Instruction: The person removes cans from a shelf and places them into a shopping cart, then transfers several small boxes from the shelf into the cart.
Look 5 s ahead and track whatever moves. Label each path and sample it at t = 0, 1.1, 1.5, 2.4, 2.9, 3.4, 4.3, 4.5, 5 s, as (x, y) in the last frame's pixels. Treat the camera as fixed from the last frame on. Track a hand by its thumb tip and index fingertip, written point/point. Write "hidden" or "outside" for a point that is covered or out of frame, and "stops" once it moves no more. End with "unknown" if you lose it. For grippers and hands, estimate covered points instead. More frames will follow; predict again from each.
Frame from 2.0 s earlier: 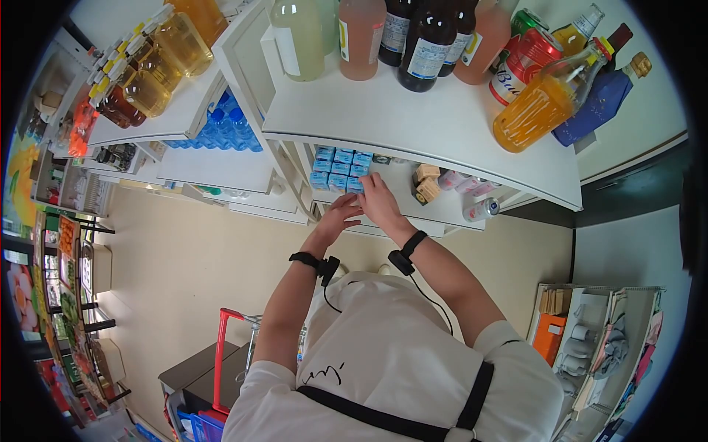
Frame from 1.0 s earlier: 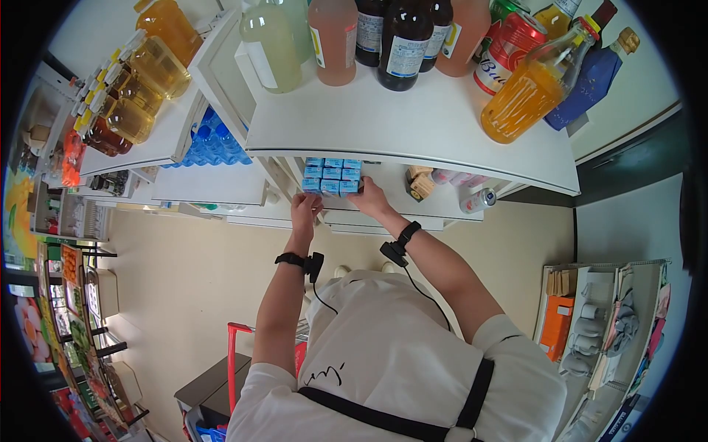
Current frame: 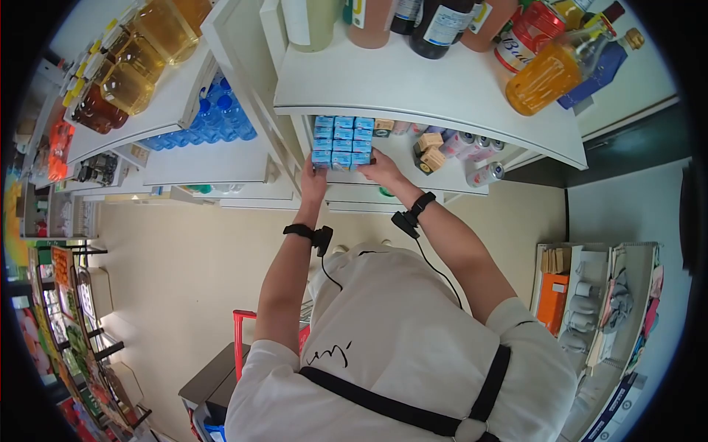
tan and black drink carton: (428, 143) (389, 135) (381, 135) (384, 139) (384, 136) stops
tan and black drink carton: (430, 161) (430, 161) (430, 161) (430, 161) (430, 161) (431, 164) (387, 150) (381, 149) (380, 148)
left hand: (324, 167)/(318, 151) (320, 170)/(320, 157) (347, 164)/(348, 148) (392, 155)/(377, 126) (384, 154)/(381, 131) (386, 159)/(389, 142) (393, 178)/(383, 163) (395, 180)/(392, 165) (394, 175)/(391, 162)
right hand: (358, 168)/(363, 159) (388, 140)/(401, 125) (382, 143)/(390, 146) (381, 143)/(383, 138) (385, 144)/(390, 130) (440, 143)/(442, 132) (392, 163)/(397, 152) (386, 162)/(393, 154) (385, 163)/(389, 154)

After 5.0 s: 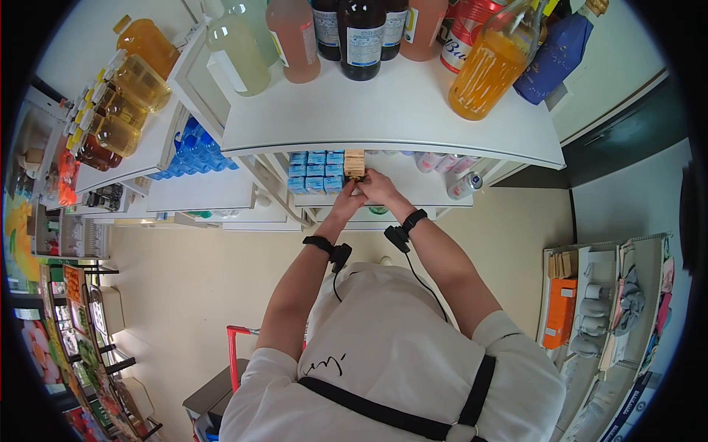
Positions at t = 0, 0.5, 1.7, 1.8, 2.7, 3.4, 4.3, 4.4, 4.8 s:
left hand: (366, 195)/(364, 182) (366, 197)/(361, 180) (361, 205)/(358, 190) (360, 205)/(360, 192) (354, 220)/(353, 214) (390, 335)/(384, 330) (406, 388)/(403, 384) (401, 385)/(398, 382) (394, 377)/(391, 374)
right hand: (359, 184)/(363, 174) (358, 184)/(361, 175) (368, 195)/(374, 177) (369, 197)/(376, 179) (386, 210)/(380, 197) (400, 294)/(387, 290) (377, 376)/(372, 374) (366, 366)/(361, 367) (361, 373)/(355, 380)

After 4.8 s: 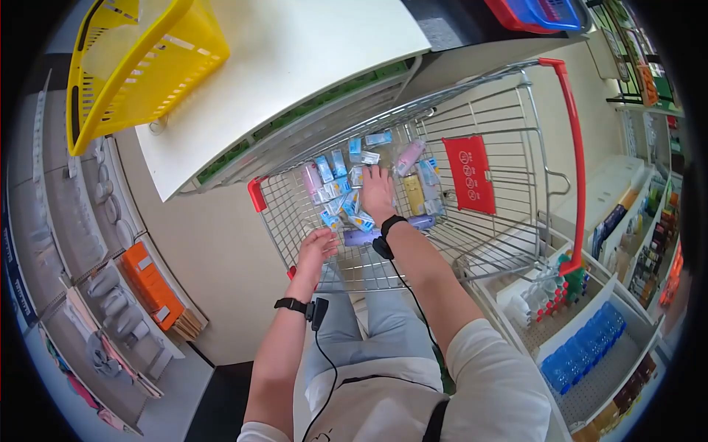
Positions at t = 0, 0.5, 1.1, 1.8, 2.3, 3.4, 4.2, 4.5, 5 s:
small blue drink carton: hidden (360, 195) (308, 235) (334, 281) (435, 381) (540, 388) (510, 422) (504, 420) (503, 410)
small blue drink carton: hidden hidden (337, 181) (408, 297) (442, 397) (508, 417) hidden hidden hidden
left hand: (327, 236)/(330, 231) (339, 217)/(344, 213) (296, 230)/(305, 225) (313, 263)/(333, 251) (441, 374)/(446, 363) (544, 383)/(538, 382) (511, 416)/(508, 415) (503, 415)/(507, 414) (500, 405)/(504, 404)
right hand: (365, 188)/(367, 169) (361, 205)/(366, 192) (336, 199)/(333, 180) (430, 291)/(405, 273) (433, 403)/(438, 393) (508, 421)/(508, 426) (505, 422)/(505, 418) (498, 419)/(497, 416) (502, 419)/(500, 422)

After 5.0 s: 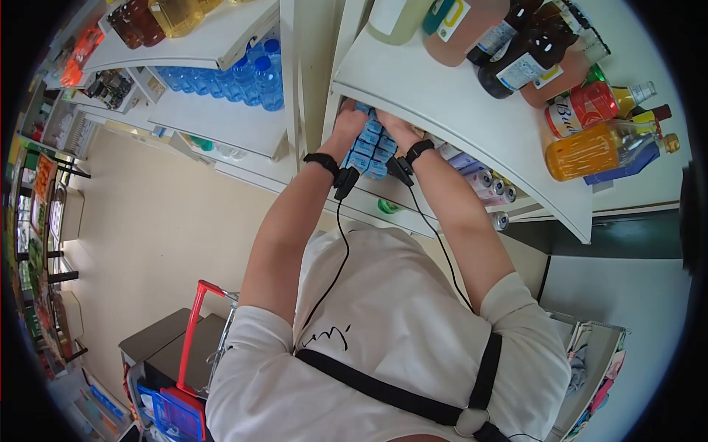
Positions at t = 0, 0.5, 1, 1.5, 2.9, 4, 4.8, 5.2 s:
small blue drink carton: (364, 109) (371, 86) (369, 86) (368, 96) stops
small blue drink carton: (274, 333) (274, 333) (274, 333) (274, 333) (274, 333) (305, 353) (330, 363) (305, 384)
small blue drink carton: (285, 318) (285, 318) (285, 318) (285, 318) (285, 318) (285, 318) (282, 352) (281, 376)
left hand: (361, 114)/(359, 96) (368, 98)/(358, 80) (369, 101)/(360, 82) (371, 133)/(361, 109) (311, 363)/(306, 362) (316, 369)/(316, 366) (321, 373)/(321, 367) (297, 398)/(289, 388)
right hand: (376, 94)/(382, 85) (377, 97)/(379, 85) (371, 96)/(374, 84) (378, 118)/(378, 103) (301, 350)/(297, 350) (307, 360)/(301, 354) (287, 324)/(282, 321) (286, 377)/(274, 380)

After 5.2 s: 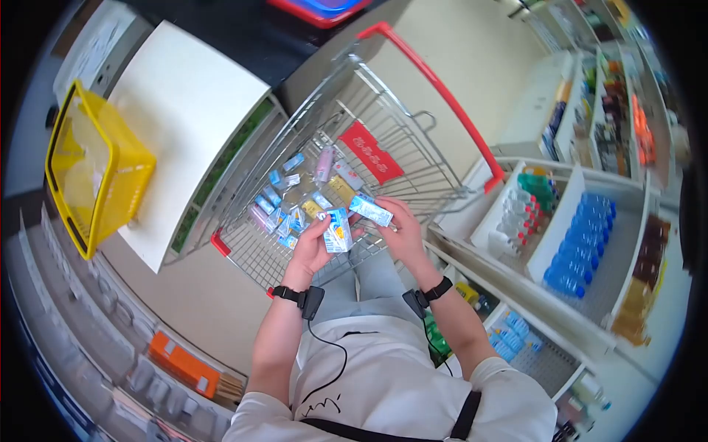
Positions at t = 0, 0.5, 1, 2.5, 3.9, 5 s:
small blue drink carton: (337, 230) (461, 297) (501, 350) (526, 355) (523, 353) hidden
small blue drink carton: (372, 210) (470, 301) (495, 375) hidden hidden hidden
left hand: (327, 215)/(345, 208) (476, 285)/(476, 285) (508, 341)/(504, 343) (520, 355)/(524, 352) (518, 356)/(524, 353) (528, 332)/(529, 331)
right hand: (377, 222)/(380, 203) (470, 307)/(474, 295) (494, 376)/(499, 370) (519, 360)/(519, 359) (520, 354)/(519, 355) (512, 341)/(518, 335)

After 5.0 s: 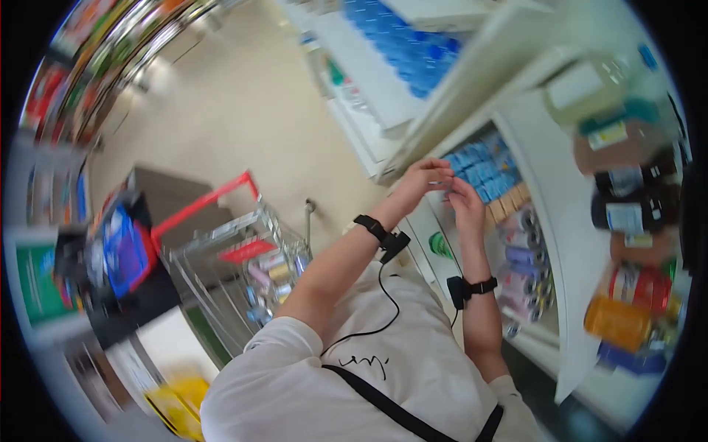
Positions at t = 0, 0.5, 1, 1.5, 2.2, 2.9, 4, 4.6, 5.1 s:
small blue drink carton: hidden hidden (302, 307) (302, 307) (302, 307) (269, 304) (402, 241) (478, 211) (506, 195)
small blue drink carton: hidden hidden (251, 315) (251, 315) (251, 315) (254, 313) (357, 234) (440, 180) (436, 173)
right hand: (451, 194)/(453, 178) (356, 251)/(350, 241) (282, 314)/(279, 311) (288, 317)/(290, 310) (299, 308)/(297, 303) (264, 312)/(268, 303) (408, 255)/(399, 239) (480, 219)/(479, 209) (505, 195)/(512, 195)

